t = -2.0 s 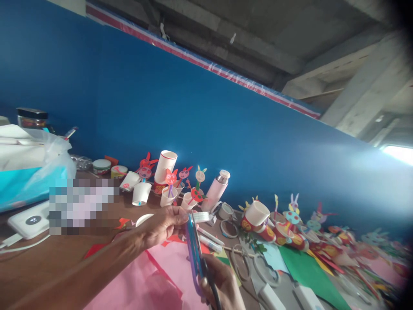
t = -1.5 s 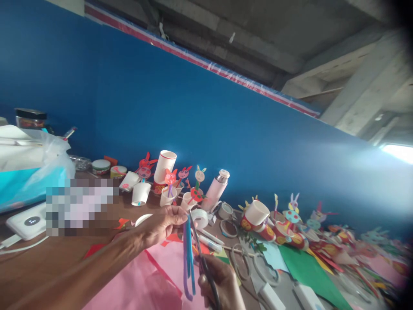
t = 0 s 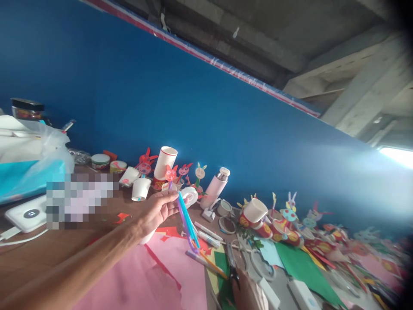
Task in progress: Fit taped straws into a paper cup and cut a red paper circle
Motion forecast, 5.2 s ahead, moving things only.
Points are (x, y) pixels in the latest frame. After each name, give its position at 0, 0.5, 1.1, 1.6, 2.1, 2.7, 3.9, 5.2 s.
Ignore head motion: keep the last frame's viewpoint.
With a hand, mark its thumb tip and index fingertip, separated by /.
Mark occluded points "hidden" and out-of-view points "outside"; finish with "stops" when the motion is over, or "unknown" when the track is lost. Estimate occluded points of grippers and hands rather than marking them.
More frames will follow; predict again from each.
bundle of blue and purple straws: (188, 221) (192, 230) (189, 208) (193, 214) (193, 215) (198, 201) (203, 201) (188, 187)
black-handled scissors: (233, 272) (227, 279) hidden hidden hidden hidden hidden hidden
roll of clear tape: (189, 196) (192, 199) (191, 196) (194, 198) (192, 201) (187, 190) hidden (195, 211)
left hand: (179, 194)/(179, 194) (183, 201)/(183, 199) (186, 199)/(189, 199) (188, 203)/(187, 205) (189, 203)/(190, 205) (178, 193)/(180, 192) (200, 219)/(199, 216) (186, 205)/(188, 205)
right hand: (239, 279)/(233, 271) (225, 245)/(221, 244) (190, 216)/(187, 223) (191, 215)/(189, 227) (190, 216)/(189, 227) (197, 208)/(194, 204) (200, 207)/(194, 210) (200, 217)/(198, 206)

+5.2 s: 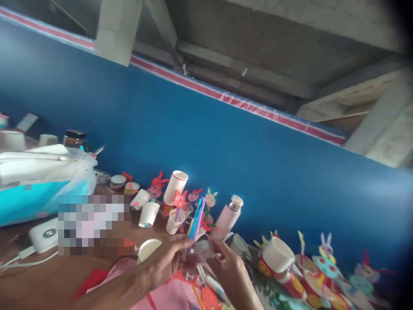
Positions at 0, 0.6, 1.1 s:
bundle of blue and purple straws: (197, 219) (183, 224) (180, 271)
roll of clear tape: (203, 249) (195, 258) (177, 267)
left hand: (194, 241)/(195, 241) (178, 249)/(176, 256) (170, 297)/(170, 308)
right hand: (208, 258)/(207, 242) (204, 253)/(199, 250) (192, 267)/(184, 262)

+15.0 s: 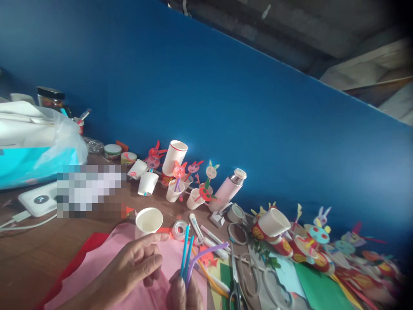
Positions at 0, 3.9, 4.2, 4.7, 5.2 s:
bundle of blue and purple straws: hidden (180, 268) (176, 271) (183, 267) (188, 264)
white paper cup: (148, 224) (148, 224) (148, 224) (148, 224) (156, 234)
left hand: (165, 250)/(169, 238) (170, 269)/(168, 277) (172, 271)/(167, 283) (148, 225)/(139, 194) (158, 246)/(158, 217)

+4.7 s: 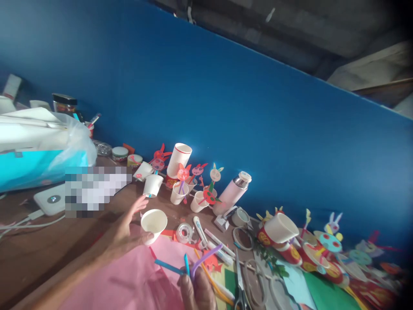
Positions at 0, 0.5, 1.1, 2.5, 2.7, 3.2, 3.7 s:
bundle of blue and purple straws: (186, 271) (192, 267) (184, 274) (183, 280) (183, 280) (184, 273) (181, 276)
white paper cup: (154, 226) (161, 236) (168, 266) (167, 281) (167, 281) (169, 280) (172, 271)
left hand: (153, 227)/(144, 195) (162, 248)/(162, 219) (170, 279)/(176, 259) (164, 294)/(173, 247) (166, 298)/(177, 251) (166, 293)/(177, 252) (167, 282)/(174, 244)

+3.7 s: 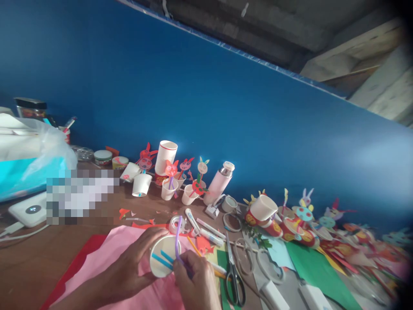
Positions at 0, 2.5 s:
white paper cup: (164, 256) (165, 245)
left hand: (161, 267)/(165, 233) (163, 259)/(160, 224)

